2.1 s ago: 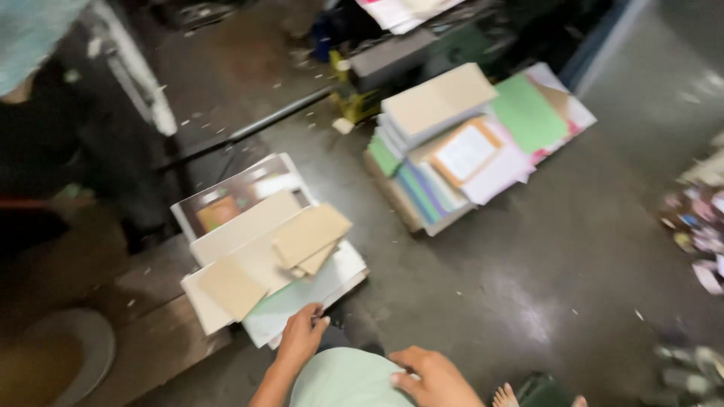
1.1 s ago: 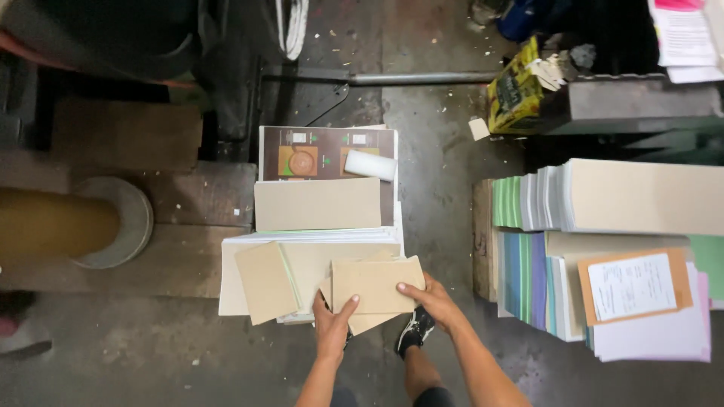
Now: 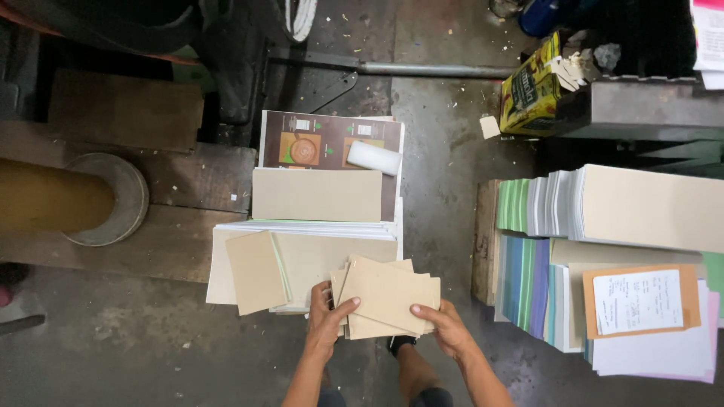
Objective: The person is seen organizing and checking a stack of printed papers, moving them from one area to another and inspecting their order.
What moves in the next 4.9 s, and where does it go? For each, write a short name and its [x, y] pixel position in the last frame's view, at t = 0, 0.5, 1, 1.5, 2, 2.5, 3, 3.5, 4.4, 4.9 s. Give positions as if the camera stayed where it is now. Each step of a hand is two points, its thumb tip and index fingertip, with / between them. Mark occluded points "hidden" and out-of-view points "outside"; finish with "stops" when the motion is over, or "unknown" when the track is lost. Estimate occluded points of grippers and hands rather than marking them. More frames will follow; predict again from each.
stack of green pads with tan covers: [385, 298] [382, 284] [382, 275] [380, 280] [387, 290] [397, 241] [368, 200] [358, 204] [365, 199] [365, 199]
thin tan-covered pad: [258, 272] [258, 272] [258, 272] [258, 272] [258, 272] [258, 272] [274, 288] [272, 293] [279, 273] [311, 176]
left hand: [355, 300]/[333, 282] [355, 312]/[317, 250] [359, 315]/[333, 247] [355, 308]/[329, 249] [359, 327]/[335, 269] [301, 297]/[275, 279] [295, 301]/[244, 301] [291, 300]/[247, 299] [271, 280]/[267, 268] [300, 183]/[294, 172]
right hand: [414, 309]/[407, 300] [405, 318]/[415, 271] [394, 316]/[424, 249] [401, 306]/[422, 248] [417, 319]/[424, 263] [433, 250]/[424, 225] [394, 204]/[387, 194] [375, 207]/[380, 201] unknown

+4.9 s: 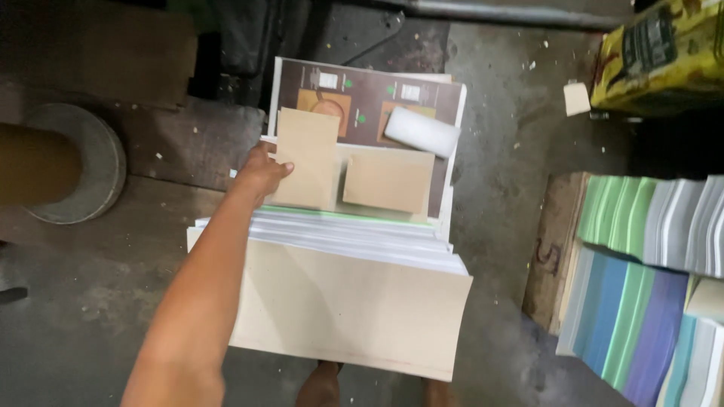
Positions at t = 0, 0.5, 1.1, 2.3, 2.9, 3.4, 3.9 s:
thin tan-covered pad: [305, 158] [309, 187] stops
long cardboard-topped batch of sheets: [334, 308] [334, 308] [334, 308] [310, 310] [294, 319] [292, 315] [295, 298]
left hand: [288, 168]/[282, 152] [314, 343]/[309, 303] [329, 344]/[345, 310] [357, 358]/[365, 328] [392, 362]/[349, 312] [391, 350]/[347, 311] [385, 341]/[351, 307]

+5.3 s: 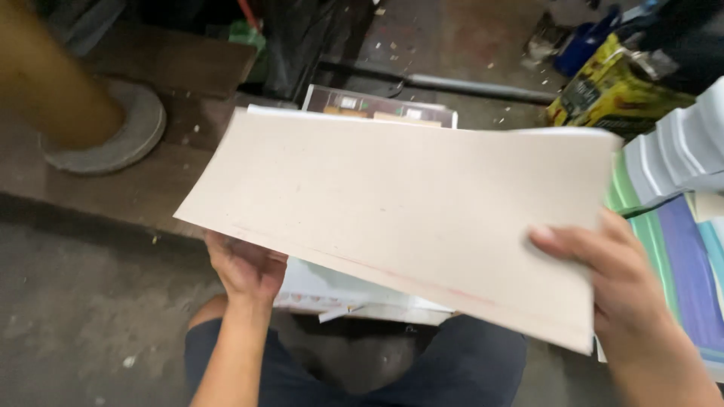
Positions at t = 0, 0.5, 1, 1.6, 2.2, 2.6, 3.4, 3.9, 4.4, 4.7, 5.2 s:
long cardboard-topped batch of sheets: [407, 215] [439, 355] [379, 358] [374, 335] [362, 316] [361, 316] [368, 309] stops
sheaf of white printed forms: hidden [338, 192] [338, 192] [338, 192] [338, 192] [338, 192] [338, 192] [358, 179] [367, 193] [368, 195] [366, 188]
left hand: [203, 226]/[255, 203] [223, 311]/[287, 296] [265, 298]/[295, 298] [271, 300]/[296, 312] [287, 319]/[285, 302] [287, 325]/[273, 296] [347, 243]/[340, 195] [405, 243]/[416, 178] [402, 240]/[410, 177] [404, 235]/[409, 176] [403, 219]/[408, 169]

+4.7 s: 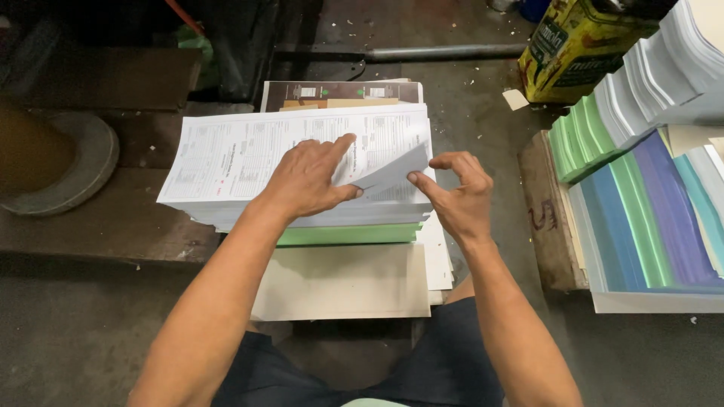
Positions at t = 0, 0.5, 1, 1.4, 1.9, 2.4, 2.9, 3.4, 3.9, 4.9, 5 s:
left hand: [356, 194]/[349, 133] [351, 178]/[348, 127] [351, 178]/[346, 128] [352, 178]/[345, 126] [354, 180]/[346, 126] [366, 198]/[357, 126] [362, 191]/[354, 116] stops
right hand: [414, 177]/[431, 167] [418, 198]/[433, 184] [416, 202]/[429, 180] [418, 200]/[428, 177] [415, 179]/[428, 163] [410, 165]/[423, 167] [414, 169]/[437, 166] [415, 174]/[437, 167] [435, 196]/[437, 186] [466, 150]/[447, 153] [467, 146]/[446, 153]

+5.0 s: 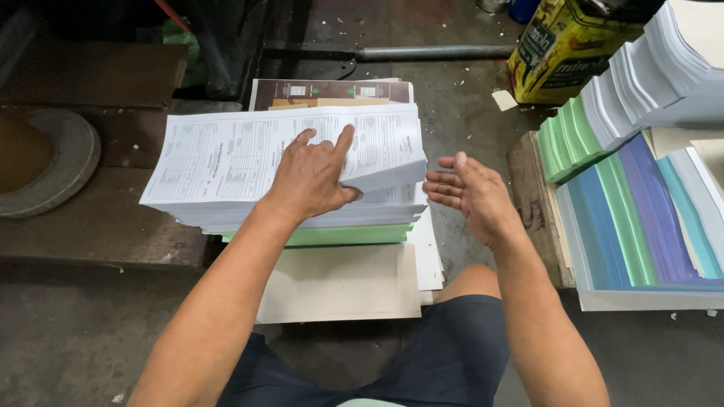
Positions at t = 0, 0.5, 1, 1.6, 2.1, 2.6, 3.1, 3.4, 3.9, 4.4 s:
sheaf of white printed forms: [284, 157] [287, 157] [287, 157] [286, 154] [286, 156] [287, 156] [294, 160] [294, 160] [294, 160] [245, 192]
left hand: [356, 197]/[346, 125] [356, 195]/[349, 126] [357, 196]/[349, 126] [357, 191]/[348, 127] [357, 191]/[349, 126] [359, 187]/[349, 126] [357, 205]/[344, 139] [331, 226]/[292, 173] [168, 239]/[166, 216] [140, 260]/[143, 231]
right hand: [461, 155]/[440, 161] [468, 141]/[441, 161] [467, 137]/[440, 160] [467, 137]/[439, 161] [468, 136]/[440, 159] [468, 136]/[439, 160] [459, 133]/[435, 157] [447, 136]/[436, 156] [439, 136]/[440, 145] [351, 180]/[368, 157]

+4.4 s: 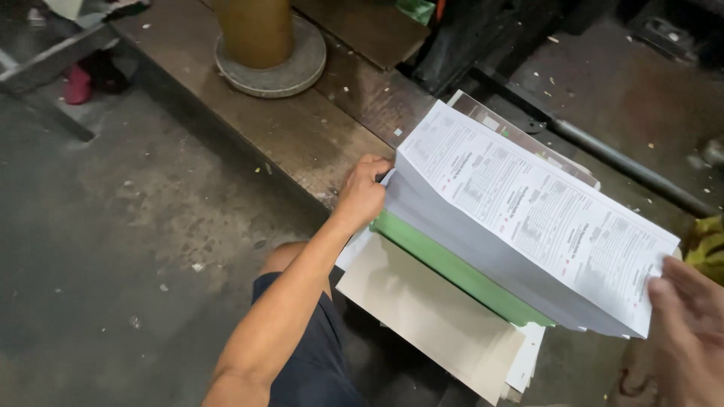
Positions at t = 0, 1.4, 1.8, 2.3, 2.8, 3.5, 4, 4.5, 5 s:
sheaf of white printed forms: [537, 213] [458, 200] [466, 199] [475, 205] [479, 210] [474, 210] [480, 211] stops
left hand: [375, 185]/[394, 165] [365, 189]/[377, 159] [366, 190]/[377, 165] [365, 189]/[377, 169] [363, 192]/[375, 170] stops
right hand: [660, 281]/[674, 270] [399, 176]/[429, 165] [406, 176]/[436, 162] [408, 177]/[428, 163] [410, 183]/[431, 172] [415, 183]/[434, 178] [422, 179]/[440, 178] stops

